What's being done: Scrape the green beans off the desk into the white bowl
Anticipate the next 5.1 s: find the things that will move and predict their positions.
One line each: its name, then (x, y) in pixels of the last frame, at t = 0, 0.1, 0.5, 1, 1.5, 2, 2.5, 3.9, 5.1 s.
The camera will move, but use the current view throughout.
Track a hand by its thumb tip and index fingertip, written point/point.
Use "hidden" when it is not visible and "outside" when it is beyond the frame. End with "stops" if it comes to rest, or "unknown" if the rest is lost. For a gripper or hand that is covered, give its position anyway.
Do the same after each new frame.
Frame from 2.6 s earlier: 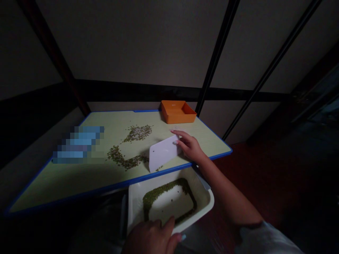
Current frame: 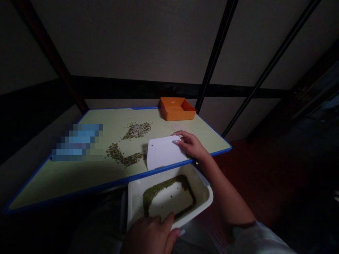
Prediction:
white plastic scraper: (165, 152) (165, 152) (166, 153) (169, 138) (166, 149) (168, 144) (167, 149) (166, 143) (167, 146)
right hand: (172, 143)/(171, 138) (173, 142)/(172, 138) (173, 142)/(172, 138) (180, 133)/(181, 130) (175, 141)/(175, 137) (179, 136)/(177, 134) stops

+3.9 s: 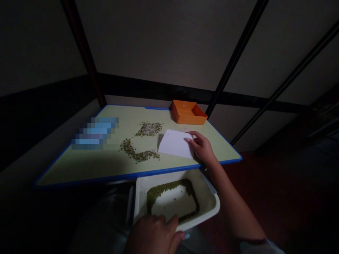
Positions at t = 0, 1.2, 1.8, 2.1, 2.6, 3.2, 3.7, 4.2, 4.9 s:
white plastic scraper: (176, 144) (178, 148) (177, 148) (176, 148) (176, 149) stops

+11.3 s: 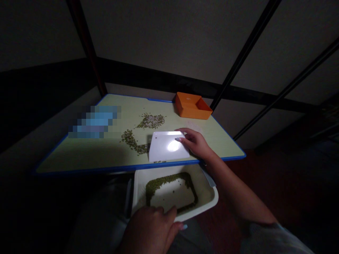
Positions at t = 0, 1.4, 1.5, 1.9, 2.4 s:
right hand: (177, 139)/(174, 132) (179, 140)/(177, 136) (179, 140)/(177, 136) (179, 142)/(177, 138) (185, 137)/(185, 133)

